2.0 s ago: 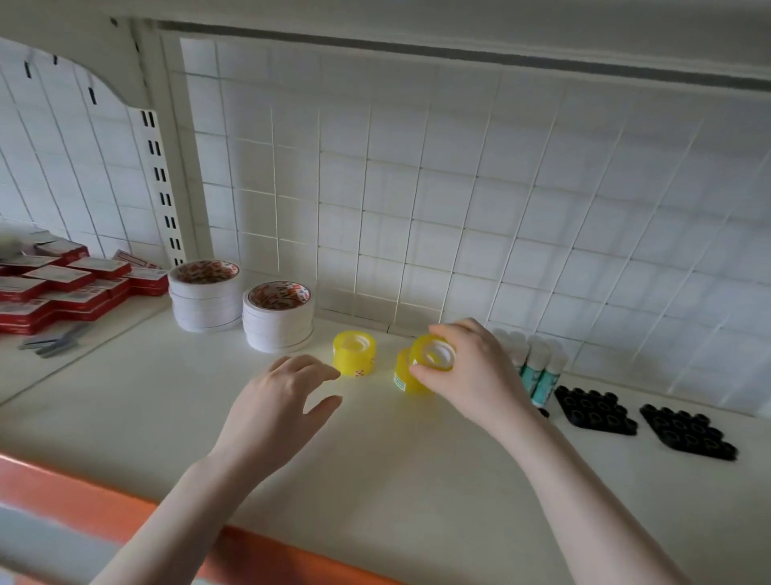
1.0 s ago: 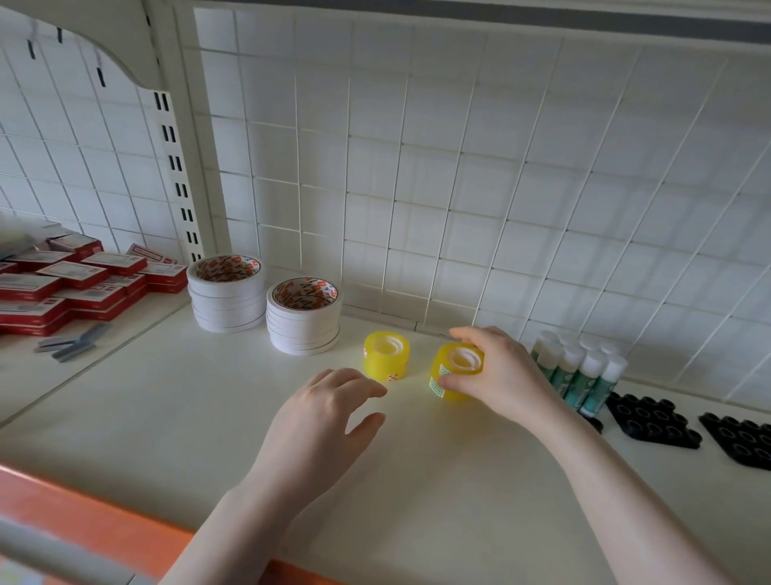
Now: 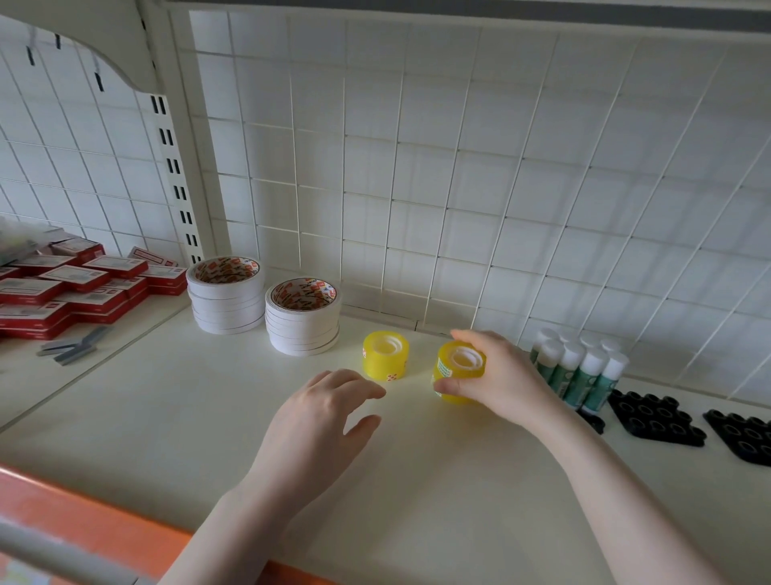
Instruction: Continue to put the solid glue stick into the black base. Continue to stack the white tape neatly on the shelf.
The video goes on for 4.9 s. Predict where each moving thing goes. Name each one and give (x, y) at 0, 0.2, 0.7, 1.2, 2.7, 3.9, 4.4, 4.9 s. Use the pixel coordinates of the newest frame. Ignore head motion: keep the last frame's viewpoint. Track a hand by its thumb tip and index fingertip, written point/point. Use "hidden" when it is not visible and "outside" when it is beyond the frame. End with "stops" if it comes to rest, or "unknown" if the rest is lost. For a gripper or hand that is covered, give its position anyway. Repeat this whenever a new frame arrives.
left hand: (374, 418)/(383, 396) (373, 419)/(381, 395) (372, 422)/(382, 395) (380, 420)/(386, 391) outside outside outside outside
right hand: (428, 385)/(446, 325) (443, 388)/(453, 326) (436, 389)/(452, 329) (470, 383)/(481, 331) outside outside unknown

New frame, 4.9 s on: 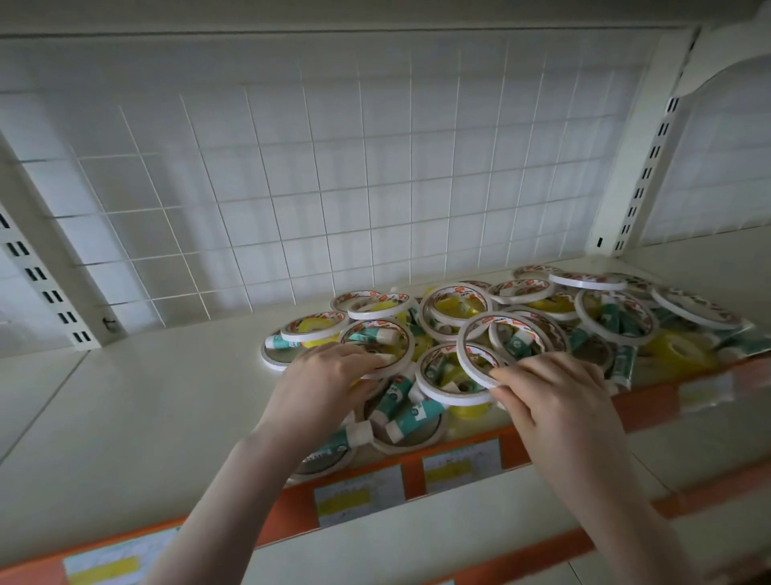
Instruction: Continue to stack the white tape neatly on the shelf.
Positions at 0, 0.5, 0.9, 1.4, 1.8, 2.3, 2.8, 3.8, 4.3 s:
white tape roll: (504, 350) (500, 342) (443, 341) (121, 426) outside outside outside outside outside
white tape roll: (377, 347) (377, 348) (301, 357) outside outside outside outside outside outside
left hand: (375, 389)/(384, 372) (378, 366)/(366, 373) (313, 399)/(309, 399) outside outside outside outside outside outside
right hand: (501, 398)/(501, 380) (497, 387)/(496, 372) (445, 382)/(445, 369) (137, 468)/(143, 459) outside outside outside outside outside

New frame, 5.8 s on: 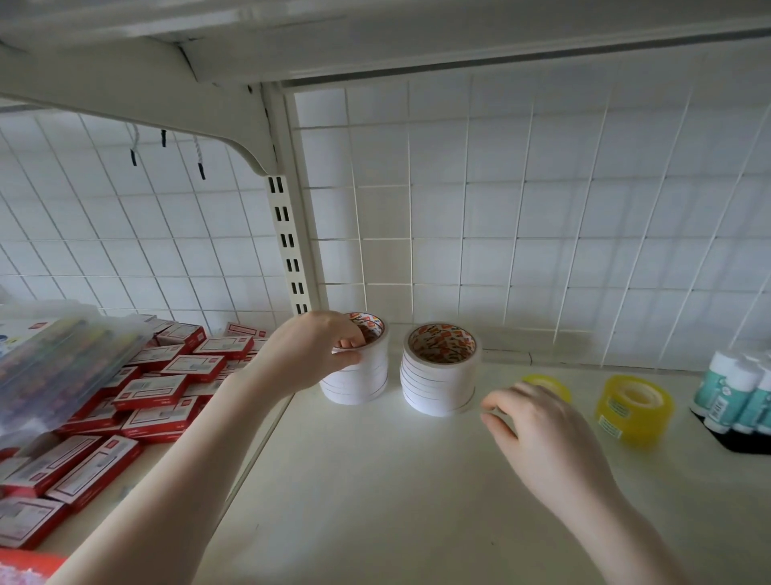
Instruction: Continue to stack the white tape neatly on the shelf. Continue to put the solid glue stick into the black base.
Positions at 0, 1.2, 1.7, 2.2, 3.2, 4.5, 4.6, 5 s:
left hand: (360, 349)/(361, 345) (358, 349)/(359, 352) (359, 349)/(361, 353) (355, 428)/(347, 388) outside unknown
right hand: (493, 427)/(496, 426) (498, 436)/(501, 435) (500, 420)/(501, 428) (583, 472)/(595, 454) outside unknown

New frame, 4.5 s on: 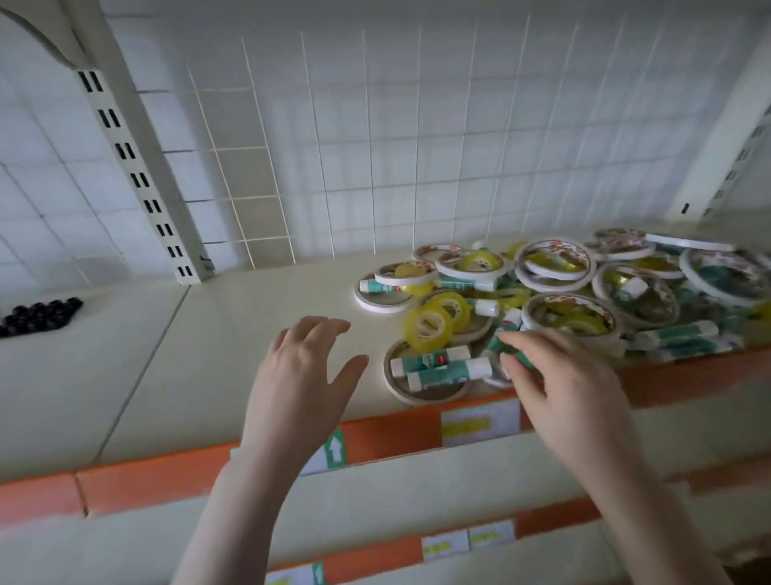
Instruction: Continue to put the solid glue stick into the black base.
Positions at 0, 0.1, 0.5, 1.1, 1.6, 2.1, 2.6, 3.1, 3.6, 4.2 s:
green and white glue stick: (449, 375) (449, 375) (451, 375) (523, 348) (579, 340) (564, 341) (504, 338) (206, 364) outside outside
green and white glue stick: (430, 361) (430, 361) (430, 361) (430, 361) (445, 356) (434, 345) (345, 351) outside outside outside
left hand: (364, 352)/(346, 328) (362, 364)/(343, 335) (327, 377)/(308, 346) (401, 347)/(386, 311) (464, 351)/(473, 333) (443, 349)/(450, 327) (358, 350)/(353, 324) outside outside outside
right hand: (509, 358)/(509, 338) (494, 362)/(493, 339) (471, 391)/(468, 358) (535, 358)/(538, 335) (593, 343)/(589, 325) (574, 346)/(576, 325) (506, 332)/(510, 317) (208, 356)/(203, 338) outside outside

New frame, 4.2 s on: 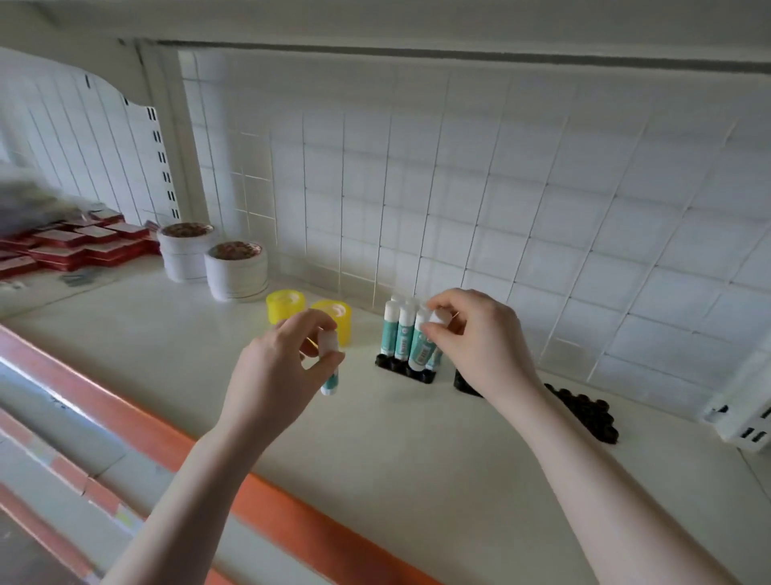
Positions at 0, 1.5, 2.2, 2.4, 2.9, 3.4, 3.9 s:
green and white glue stick: (428, 340) (377, 339) (378, 350) (379, 353) (379, 353) (379, 353) hidden
green and white glue stick: (329, 362) (293, 346) (373, 323) (396, 328) (398, 339) stops
left hand: (338, 358)/(333, 333) (298, 341)/(294, 319) (377, 305)/(377, 284) (402, 319)/(404, 298) (399, 330)/(404, 309) (398, 333)/(402, 313) (395, 336)/(403, 308)
right hand: (425, 323)/(427, 309) (379, 316)/(383, 325) (471, 351)/(470, 346) (486, 372)/(487, 371) (488, 375)/(487, 368) (487, 373)/(485, 367) (526, 363)/(523, 362)

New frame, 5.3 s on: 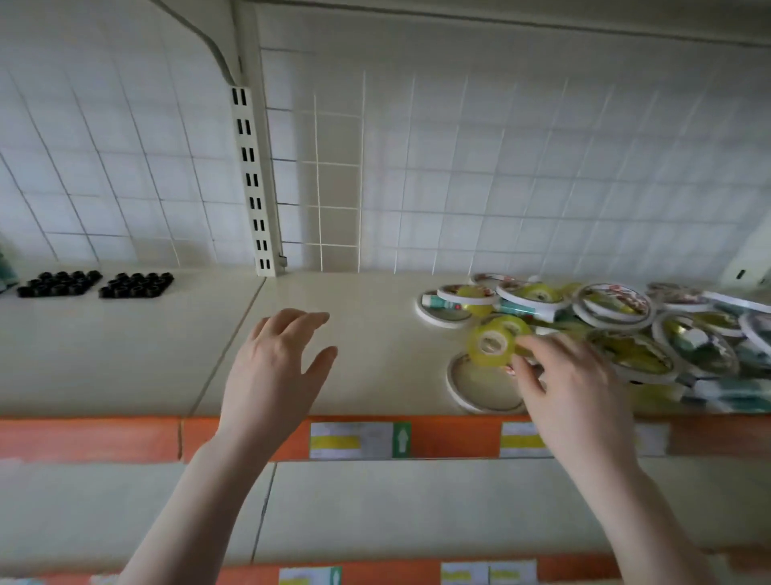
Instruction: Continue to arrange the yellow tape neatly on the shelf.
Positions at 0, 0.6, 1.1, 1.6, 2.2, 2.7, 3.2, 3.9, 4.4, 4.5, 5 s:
yellow tape roll: (490, 345) (490, 345) (500, 342) (569, 357) (561, 363) (463, 367) (192, 370) outside outside outside outside
white tape roll: (488, 382) (488, 382) (488, 382) (487, 385) (460, 381) (336, 358) outside outside outside outside outside
left hand: (329, 351)/(324, 318) (406, 357)/(396, 326) (393, 354)/(385, 325) (452, 378)/(477, 383) (469, 404)/(452, 406) (358, 391)/(352, 390) outside outside outside outside outside
right hand: (524, 361)/(525, 352) (510, 364)/(511, 343) (484, 347)/(488, 314) (552, 377)/(565, 329) (548, 379)/(560, 335) (452, 394)/(459, 348) (151, 399)/(175, 352) outside outside outside outside

